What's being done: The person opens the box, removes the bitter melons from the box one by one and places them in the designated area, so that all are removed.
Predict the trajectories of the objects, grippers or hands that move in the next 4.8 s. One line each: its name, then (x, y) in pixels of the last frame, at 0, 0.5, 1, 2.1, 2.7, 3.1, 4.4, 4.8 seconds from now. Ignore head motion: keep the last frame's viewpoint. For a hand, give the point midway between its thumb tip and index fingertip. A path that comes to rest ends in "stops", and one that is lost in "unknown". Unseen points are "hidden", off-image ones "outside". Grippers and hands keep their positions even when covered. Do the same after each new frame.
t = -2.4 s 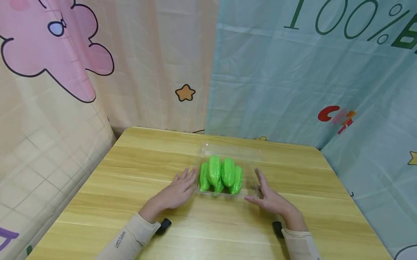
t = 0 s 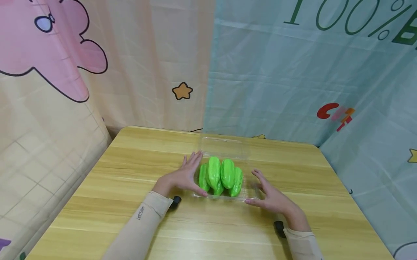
green bitter melon: (227, 173) (227, 173) (227, 173) (228, 174) (228, 173) (228, 174) (238, 165) (245, 162)
right hand: (248, 185) (247, 180) (247, 174) (230, 165) (228, 168) (227, 170) (237, 162) (245, 158)

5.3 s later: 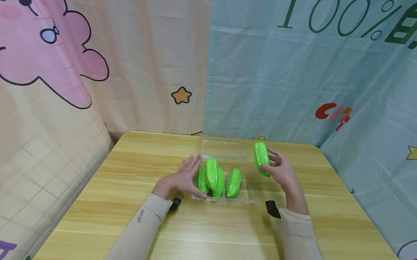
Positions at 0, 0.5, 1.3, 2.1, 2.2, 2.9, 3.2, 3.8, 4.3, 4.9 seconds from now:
green bitter melon: (263, 159) (274, 161) (278, 169) (275, 173) stops
right hand: (263, 157) (274, 161) (281, 170) (277, 174) (277, 174) (279, 171) (281, 169) (282, 156) (258, 158) (237, 170)

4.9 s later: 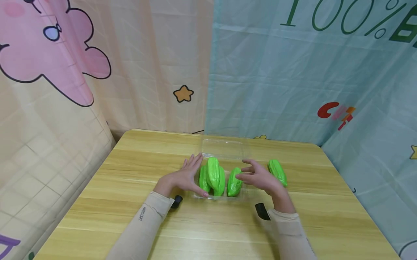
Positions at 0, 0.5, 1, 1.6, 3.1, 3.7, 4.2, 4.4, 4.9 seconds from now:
green bitter melon: (235, 182) (238, 182) (236, 181) (237, 178) (276, 158) (288, 162) (292, 169) (292, 171) (288, 172)
right hand: (238, 169) (237, 172) (233, 178) (234, 176) (274, 156) (288, 161) (294, 167) (294, 169) (290, 169)

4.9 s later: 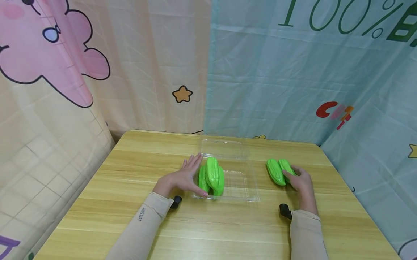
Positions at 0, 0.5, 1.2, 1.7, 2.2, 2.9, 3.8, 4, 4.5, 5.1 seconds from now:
green bitter melon: (220, 183) (220, 183) (220, 183) (220, 183) (220, 183) (220, 183) (220, 183) (220, 183) (222, 181) (229, 179)
right hand: (289, 168) (291, 165) (284, 152) (272, 151) (254, 154) (235, 162) (223, 172) (223, 173) (220, 179) (228, 174)

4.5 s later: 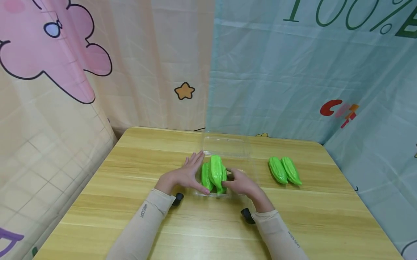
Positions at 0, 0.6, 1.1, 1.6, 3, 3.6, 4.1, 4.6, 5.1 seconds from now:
green bitter melon: (223, 179) (231, 177) (241, 167) (256, 159) (303, 162) (304, 171) (300, 171) stops
right hand: (222, 177) (230, 172) (242, 163) (257, 157) (306, 161) (309, 172) (307, 170) (310, 162) (301, 151)

